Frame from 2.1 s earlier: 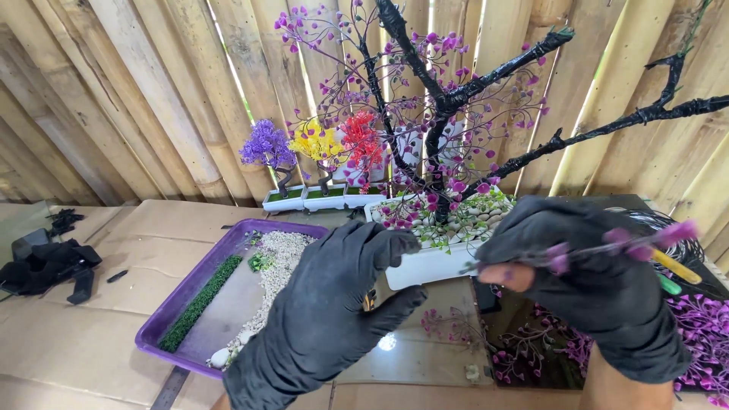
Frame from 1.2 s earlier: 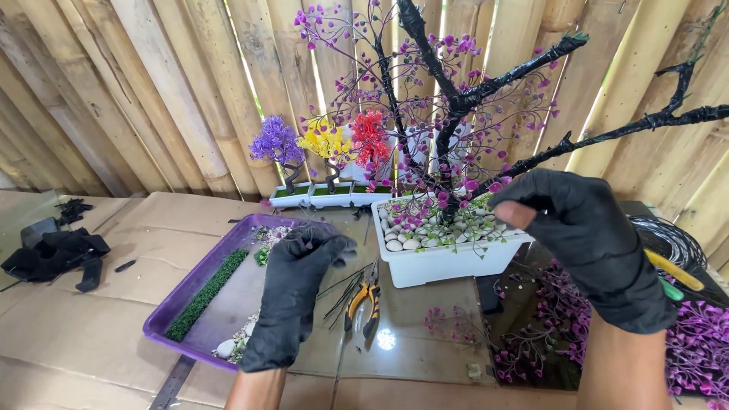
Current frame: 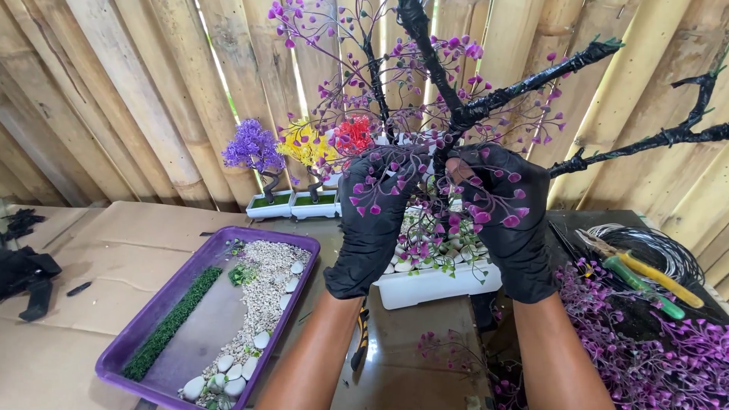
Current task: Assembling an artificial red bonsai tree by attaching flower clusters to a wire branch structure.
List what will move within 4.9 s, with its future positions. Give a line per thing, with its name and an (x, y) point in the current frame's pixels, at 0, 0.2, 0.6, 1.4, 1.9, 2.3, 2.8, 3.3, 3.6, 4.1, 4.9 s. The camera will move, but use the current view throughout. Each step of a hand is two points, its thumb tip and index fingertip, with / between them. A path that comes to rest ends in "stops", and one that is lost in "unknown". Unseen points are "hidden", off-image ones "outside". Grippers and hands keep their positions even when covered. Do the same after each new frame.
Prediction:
purple flower sprig: (492, 196) (488, 195) (484, 195) (479, 193) (477, 193) (478, 195) (477, 195) (482, 197) (476, 196) (474, 198) (470, 198)
left hand: (380, 173)/(387, 152) (419, 166)/(414, 154) (419, 169)/(417, 151) (432, 165)/(397, 144) (413, 183)/(404, 166) (431, 166)/(400, 151) (431, 160)/(394, 148) (417, 179)/(402, 173) (424, 166)/(404, 148) (420, 161)/(398, 144) (416, 181)/(389, 172)
right hand: (468, 176)/(473, 154) (468, 173)/(470, 155) (465, 172)/(467, 153) (440, 179)/(456, 156) (442, 174)/(451, 153) (458, 170)/(460, 151) (463, 168)/(459, 152) (469, 164)/(457, 151) (436, 182)/(451, 151) (438, 176)/(450, 150) (436, 179)/(444, 153)

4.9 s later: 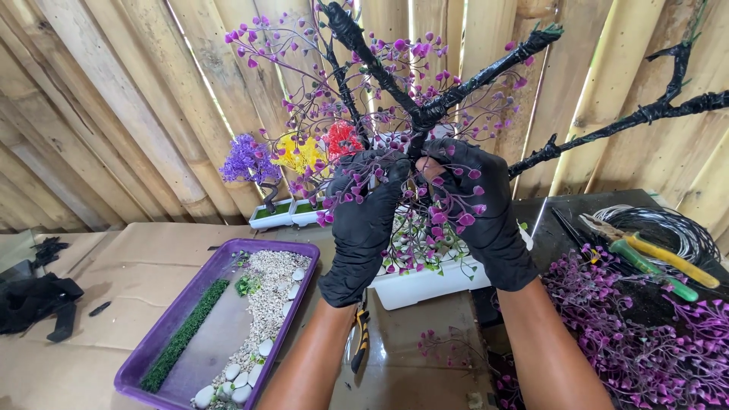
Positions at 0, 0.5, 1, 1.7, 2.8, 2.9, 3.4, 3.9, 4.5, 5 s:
purple flower sprig: (351, 187) (347, 187) (348, 187) (351, 188) (356, 187) (356, 186) (353, 188) (345, 189) (342, 183) (336, 177)
left hand: (398, 184)/(370, 177) (409, 166)/(374, 159) (382, 163)/(366, 156) (399, 185)/(374, 176) (394, 159)/(380, 162) (398, 160)/(383, 165) (403, 162)/(377, 162) (412, 166)/(382, 158) (403, 178)/(393, 162) (378, 176)/(370, 165)
right hand: (417, 181)/(423, 153) (415, 180)/(423, 148) (419, 181)/(419, 152) (423, 180)/(427, 155) (418, 165)/(426, 144) (416, 165)/(424, 144) (421, 169)/(429, 148) (417, 171)/(425, 152) (416, 166)/(424, 145) (428, 172)/(432, 141)

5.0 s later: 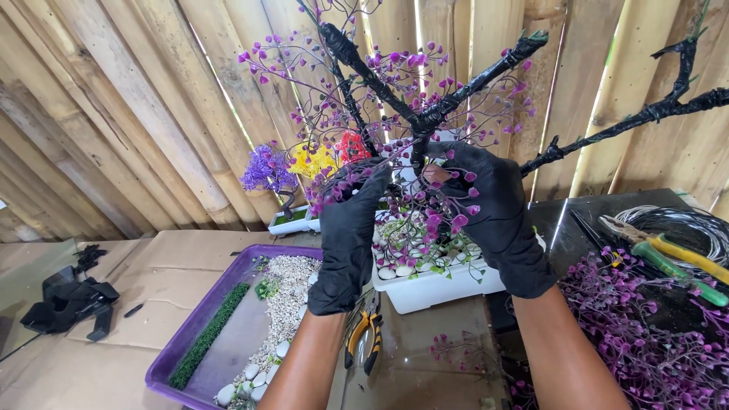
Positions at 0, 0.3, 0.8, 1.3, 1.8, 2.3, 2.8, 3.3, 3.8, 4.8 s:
purple flower sprig: (457, 352) (457, 352) (457, 352) (480, 379) (428, 354) (438, 353) (585, 372) (563, 333) (615, 280) (502, 198)
left hand: (384, 180)/(377, 170) (337, 203)/(319, 182) (264, 345)/(285, 321) outside/(455, 386) (465, 396)/(469, 378) (459, 381)/(459, 349) (475, 376)/(480, 356) (439, 328)/(436, 302) (328, 264)/(338, 268) (398, 130)/(394, 129)
right hand: (430, 175)/(433, 145) (440, 170)/(440, 150) (503, 245)/(522, 262) (510, 368)/(489, 335) (485, 361)/(475, 347) (472, 389)/(468, 367) (517, 340)/(525, 313) (498, 339)/(527, 274) (594, 237)/(546, 198) (465, 158)/(472, 137)

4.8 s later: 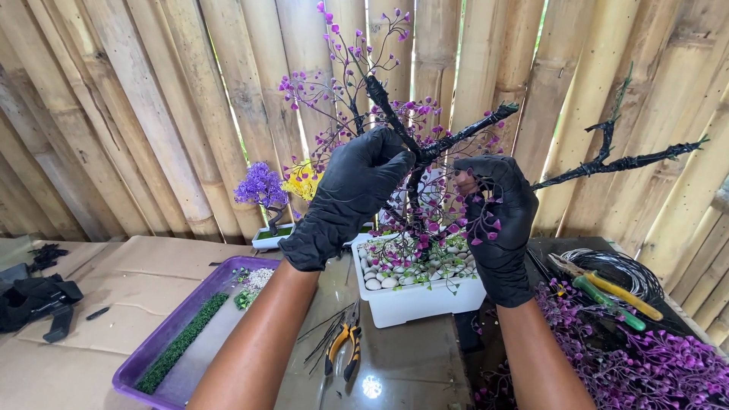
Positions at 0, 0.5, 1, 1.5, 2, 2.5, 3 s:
purple flower sprig: (481, 214) (476, 212) (472, 213) (463, 212) (461, 201) (469, 206) hidden
left hand: (405, 155)/(401, 155) (410, 155)/(406, 156) (414, 152)/(409, 154) (419, 161)/(414, 157) (419, 163)/(413, 157) (421, 162)/(414, 156) (339, 196)/(341, 182)
right hand: (456, 181)/(462, 166) (463, 176)/(461, 163) (459, 176)/(456, 165) (436, 173)/(451, 159) (435, 168)/(447, 160) (443, 177)/(456, 158) (547, 259)/(558, 212)

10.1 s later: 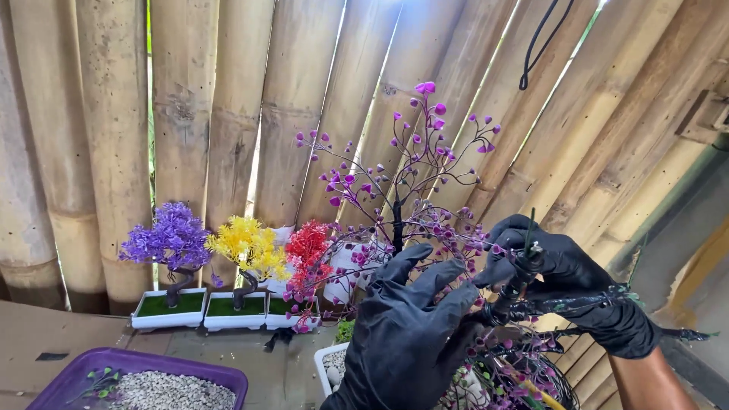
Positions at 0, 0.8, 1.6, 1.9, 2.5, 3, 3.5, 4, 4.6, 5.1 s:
left hand: (480, 322)/(487, 266) (478, 319)/(485, 268) (477, 316)/(465, 301) (476, 314)/(475, 290) (479, 311)/(478, 280) (473, 319)/(474, 306) (494, 361)/(495, 334) (523, 359)/(515, 318) (527, 359)/(525, 317) (524, 355)/(521, 315)
right hand: (520, 298)/(487, 280) (506, 301)/(481, 285) (509, 293)/(480, 292) (492, 289)/(477, 292) (504, 301)/(478, 290) (531, 263)/(523, 237) (617, 273)/(605, 251) (539, 266)/(523, 249) (560, 307)/(554, 279) (616, 319)/(526, 293)

